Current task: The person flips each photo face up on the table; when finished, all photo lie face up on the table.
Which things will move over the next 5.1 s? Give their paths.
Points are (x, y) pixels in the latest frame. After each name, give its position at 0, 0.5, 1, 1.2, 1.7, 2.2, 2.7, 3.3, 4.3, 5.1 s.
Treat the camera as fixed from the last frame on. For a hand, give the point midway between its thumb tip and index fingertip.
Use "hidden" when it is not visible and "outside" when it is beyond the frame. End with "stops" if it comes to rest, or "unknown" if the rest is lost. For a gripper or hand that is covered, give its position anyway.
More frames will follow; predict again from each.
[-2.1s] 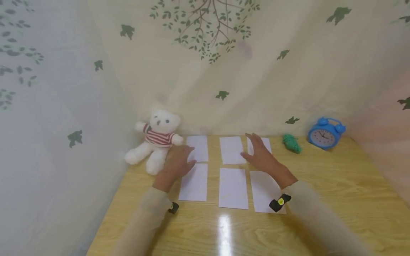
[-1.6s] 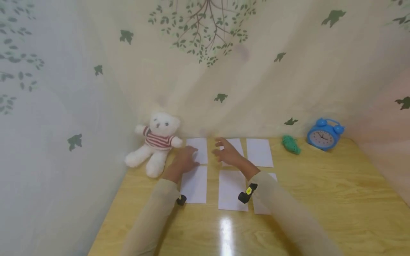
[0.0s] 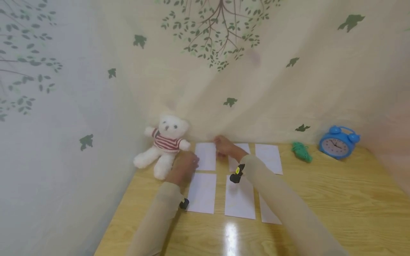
left hand: (197, 166) (197, 165) (200, 166) (202, 166) (209, 166) (207, 163) (205, 160) (205, 158) (201, 158) (197, 161)
right hand: (215, 143) (214, 139) (214, 141) (215, 142) (216, 142) (216, 140) (214, 139) (215, 138) (209, 146) (205, 157)

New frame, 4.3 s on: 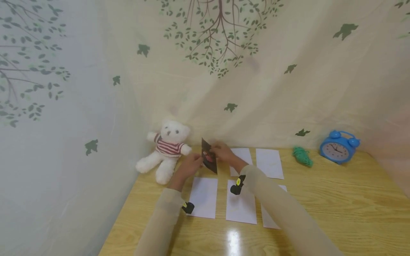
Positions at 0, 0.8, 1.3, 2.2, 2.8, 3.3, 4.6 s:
family portrait photo: (242, 158) (242, 158) (242, 158) (242, 158) (242, 158) (242, 158) (234, 162)
left hand: (202, 162) (198, 165) (196, 167) (196, 168) (218, 167) (230, 170) (230, 170)
right hand: (211, 150) (206, 161) (207, 163) (210, 159) (245, 157) (244, 161) (249, 149)

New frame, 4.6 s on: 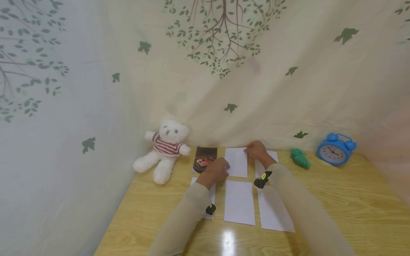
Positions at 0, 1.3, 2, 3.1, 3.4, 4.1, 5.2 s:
family portrait photo: (236, 162) (236, 159) (236, 158) (238, 153) (237, 153) (235, 157) (232, 162)
left hand: (229, 171) (236, 167) (238, 173) (237, 161) (236, 160) (233, 159) (221, 170)
right hand: (247, 150) (245, 147) (245, 147) (242, 141) (242, 140) (238, 141) (230, 162)

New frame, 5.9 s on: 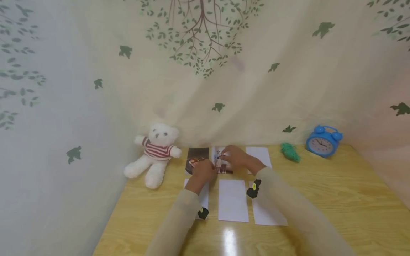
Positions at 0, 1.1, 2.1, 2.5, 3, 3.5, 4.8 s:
sunset photo: (259, 159) (259, 159) (253, 162) (253, 162) (253, 160) (252, 158) (250, 157)
left hand: (215, 172) (243, 172) (244, 171) (243, 172) (249, 170) (259, 161) (251, 149)

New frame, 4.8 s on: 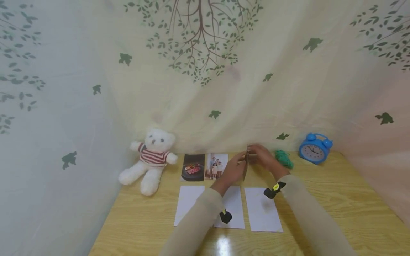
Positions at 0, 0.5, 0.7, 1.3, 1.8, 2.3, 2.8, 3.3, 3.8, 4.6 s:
left hand: (247, 155) (241, 156) (238, 159) (236, 168) (235, 170) (217, 178) (185, 195) (181, 203) stops
right hand: (249, 147) (245, 150) (244, 152) (245, 160) (243, 166) (233, 162) (210, 181) (202, 188) (200, 188) (198, 182)

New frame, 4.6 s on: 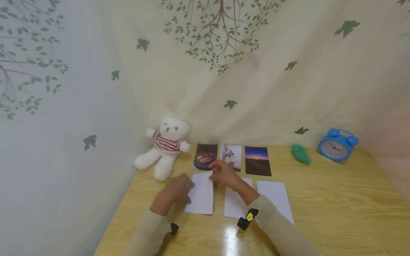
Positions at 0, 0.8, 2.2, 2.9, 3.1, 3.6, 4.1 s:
left hand: (193, 194) (203, 191) (197, 184) (189, 191) (189, 189) (212, 185) (225, 204)
right hand: (210, 173) (209, 173) (207, 179) (206, 197) (207, 194) (242, 186) (241, 188)

